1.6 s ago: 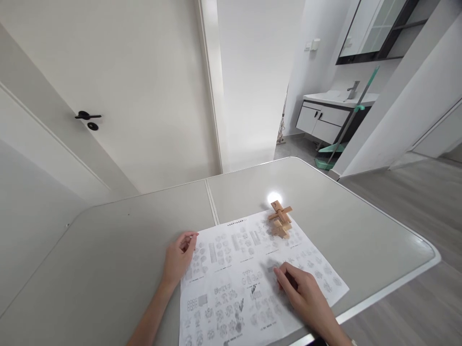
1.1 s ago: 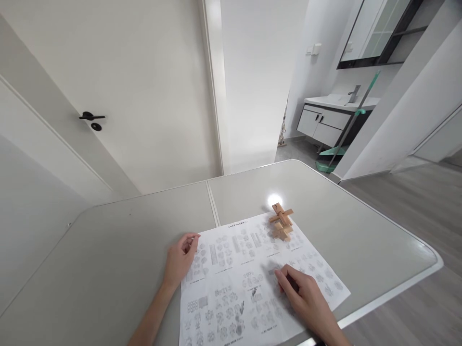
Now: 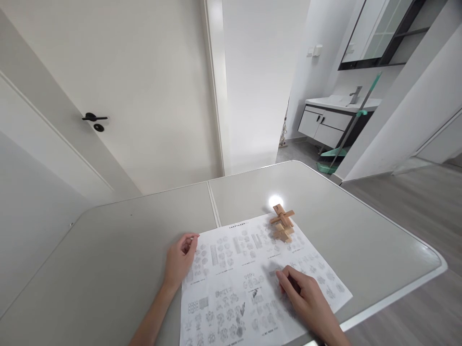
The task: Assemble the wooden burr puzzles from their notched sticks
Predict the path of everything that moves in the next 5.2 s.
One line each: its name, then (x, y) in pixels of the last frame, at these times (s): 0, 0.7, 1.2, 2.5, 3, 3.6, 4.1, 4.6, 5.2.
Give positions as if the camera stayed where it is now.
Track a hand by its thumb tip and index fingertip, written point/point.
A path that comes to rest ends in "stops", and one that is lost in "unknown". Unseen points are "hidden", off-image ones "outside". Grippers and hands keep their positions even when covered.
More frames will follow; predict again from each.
flat wooden puzzle slat with side notch: (282, 216) (282, 216) (282, 216) (282, 216) (282, 216) (282, 216) (282, 216) (282, 216) (266, 209)
flat wooden puzzle slat with closed slot: (284, 218) (284, 218) (284, 218) (284, 218) (284, 218) (284, 218) (284, 218) (284, 218) (265, 210)
flat notched wooden puzzle slat: (282, 214) (282, 214) (282, 214) (282, 214) (282, 214) (282, 214) (282, 214) (282, 214) (263, 210)
right hand: (277, 274)/(287, 294) (278, 274)/(287, 294) (277, 273)/(287, 294) (278, 274)/(287, 294) (277, 273)/(287, 293) (277, 273)/(287, 294) (280, 268)/(289, 289) (292, 206)/(296, 214) (273, 201)/(272, 203)

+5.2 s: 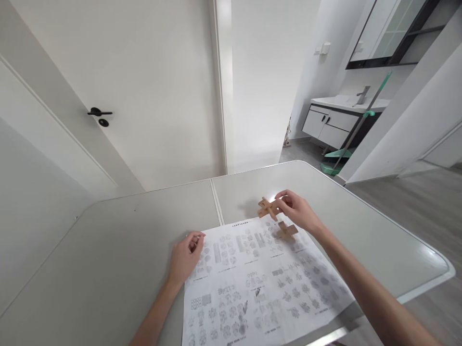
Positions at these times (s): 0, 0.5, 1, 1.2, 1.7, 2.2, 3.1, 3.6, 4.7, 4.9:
flat wooden puzzle slat with side notch: (270, 209) (219, 246) (218, 250) (218, 251) (218, 250) (219, 251) (223, 252) (222, 248) stops
flat wooden puzzle slat with closed slot: (269, 209) (217, 243) (215, 246) (215, 247) (216, 246) (217, 247) (216, 251) (215, 246) (203, 237) (204, 239)
flat notched wooden puzzle slat: (267, 210) (214, 247) (212, 249) (212, 250) (213, 249) (213, 250) (213, 253) (212, 248) (198, 236) (198, 238)
left hand: (204, 238)/(204, 241) (224, 263)/(210, 228) (223, 263)/(216, 234) (223, 263)/(215, 233) (224, 266)/(215, 234) (224, 267)/(217, 235) (219, 256)/(220, 234) (214, 249)/(219, 239) (200, 230)/(206, 236) (203, 233)/(208, 236)
right hand: (277, 201)/(276, 202) (226, 232)/(224, 236) (225, 239)/(223, 242) (225, 239)/(224, 242) (225, 240)/(226, 243) (225, 242)/(226, 244) (223, 255)/(219, 233) (223, 278)/(219, 228) (225, 263)/(221, 227) (225, 262)/(220, 229)

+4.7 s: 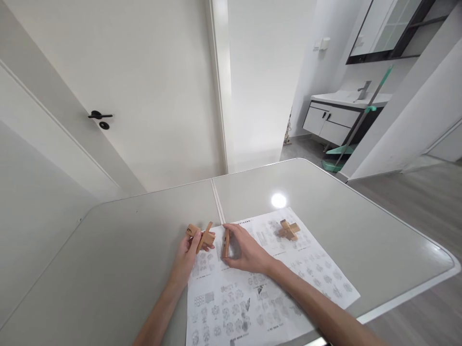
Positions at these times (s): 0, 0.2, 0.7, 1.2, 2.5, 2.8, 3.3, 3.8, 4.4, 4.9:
flat wooden puzzle slat with side notch: (227, 243) (225, 244) (225, 244) hidden (225, 242) (225, 242) (219, 243) (210, 242) (203, 238) (203, 238)
flat wooden puzzle slat with closed slot: (205, 236) (205, 238) (214, 244) (223, 250) (236, 239) (236, 241) (227, 244) (216, 245) (210, 243) (210, 243)
flat notched wooden puzzle slat: (200, 235) (200, 237) (209, 242) (212, 245) (205, 245) (208, 247) (211, 244) (205, 239) (194, 236) (194, 236)
left hand: (202, 229)/(208, 235) (205, 232)/(210, 235) (210, 237)/(213, 239) (218, 242)/(222, 247) (208, 240)/(205, 232) (206, 240)/(207, 232) (205, 239)/(208, 231) (216, 251)/(208, 229) (221, 259)/(228, 252) (225, 264)/(233, 262)
right hand: (228, 261)/(223, 226) (227, 260)/(222, 228) (225, 261)/(222, 228) (222, 265)/(218, 230) (235, 255)/(232, 224) (235, 258)/(230, 229) (225, 265)/(220, 227) (226, 261)/(218, 228) (230, 256)/(228, 259) (232, 259)/(223, 257)

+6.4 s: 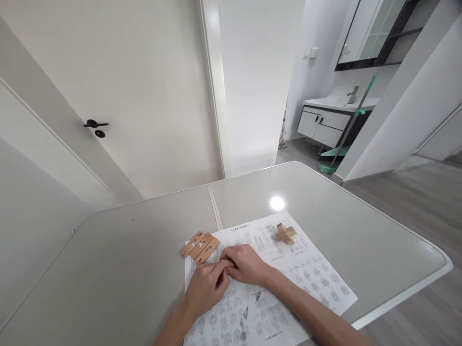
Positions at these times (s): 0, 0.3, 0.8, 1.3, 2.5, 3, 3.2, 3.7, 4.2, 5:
square notched wooden stick: (285, 234) (285, 234) (285, 234) (285, 234) (281, 238) (256, 260) (246, 278) (252, 291) (255, 299) (254, 301)
pale square notched wooden stick: (287, 234) (287, 234) (287, 234) (287, 234) (283, 238) (258, 260) (249, 277) (253, 288) (256, 299) (256, 299)
darker square notched wooden stick: (284, 235) (284, 235) (284, 235) (284, 235) (280, 239) (255, 263) (248, 280) (249, 288) (251, 297) (250, 297)
left hand: (223, 271)/(232, 269) (223, 270)/(232, 269) (223, 271)/(233, 269) (226, 271)/(236, 266) (227, 271)/(235, 273) (241, 279)/(239, 260) (255, 299)/(246, 260) (255, 317)/(256, 269) (263, 338)/(262, 277) (265, 342)/(264, 279)
right hand: (231, 267)/(223, 265) (231, 266)/(223, 265) (232, 266)/(228, 267) (265, 257)/(261, 252) (281, 249)/(280, 244) (267, 272)/(265, 268) (260, 285)/(258, 280) (255, 300)/(255, 306) (255, 313)/(261, 315) (257, 320)/(265, 322)

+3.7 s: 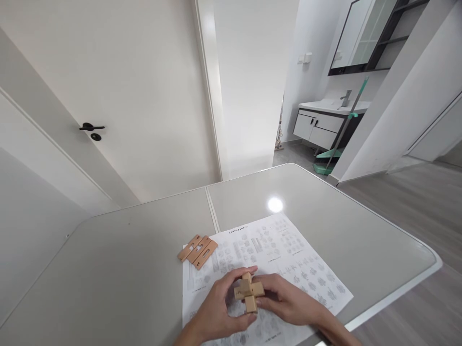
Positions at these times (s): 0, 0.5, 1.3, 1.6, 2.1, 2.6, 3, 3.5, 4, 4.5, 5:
square notched wooden stick: (249, 293) (252, 302) (251, 304) (252, 305) (245, 287) (246, 291) (245, 282) (245, 281) (237, 282) (244, 285) (239, 282)
pale square notched wooden stick: (250, 290) (253, 301) (253, 301) (254, 303) (247, 284) (248, 287) (247, 281) (247, 280) (239, 281) (245, 282) (238, 280)
darker square notched wooden stick: (246, 290) (248, 299) (247, 299) (248, 302) (243, 285) (244, 287) (244, 286) (244, 284) (235, 284) (242, 284) (240, 278)
left hand: (253, 320)/(254, 271) (261, 341)/(260, 279) (262, 345)/(261, 281) (261, 345)/(260, 283) (255, 312)/(251, 270) (251, 319)/(252, 269) (252, 300)/(246, 262) (253, 301)/(245, 260) (247, 295)/(239, 254) (254, 305)/(248, 266) (250, 298)/(239, 262)
right hand: (252, 302)/(253, 309) (252, 315)/(258, 318) (254, 323)/(262, 325) (252, 317)/(266, 323) (251, 297)/(257, 302) (252, 301)/(255, 313) (249, 297)/(261, 299) (252, 293)/(263, 296) (251, 292)/(246, 275) (253, 286)/(252, 285) (248, 284)/(243, 279)

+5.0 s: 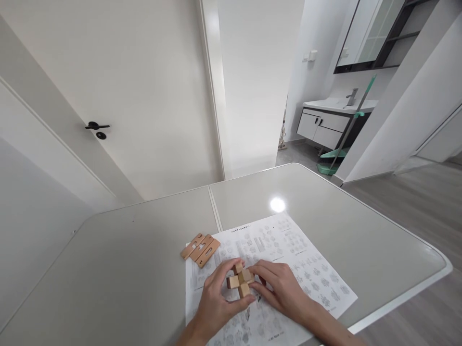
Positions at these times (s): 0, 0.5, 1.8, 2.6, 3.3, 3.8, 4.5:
square notched wooden stick: (242, 281) (236, 277) (240, 283) (221, 254) (210, 264) (225, 245) hidden
pale square notched wooden stick: (240, 279) (236, 276) (242, 281) (252, 233) (239, 232) (225, 256) (228, 252)
darker square notched wooden stick: (243, 277) (238, 274) (244, 282) (258, 235) (246, 235) (229, 262) (229, 260)
left hand: (252, 297)/(242, 261) (248, 293)/(238, 257) (252, 308)/(248, 262) (230, 267)/(222, 234) (215, 264)/(225, 250) (234, 261)/(227, 242) (234, 261)/(226, 249)
right hand: (250, 283)/(246, 278) (243, 280)/(238, 277) (245, 266)/(257, 290) (257, 231)/(268, 247) (244, 227)/(253, 244) (234, 247)/(236, 267) (239, 252)/(236, 259)

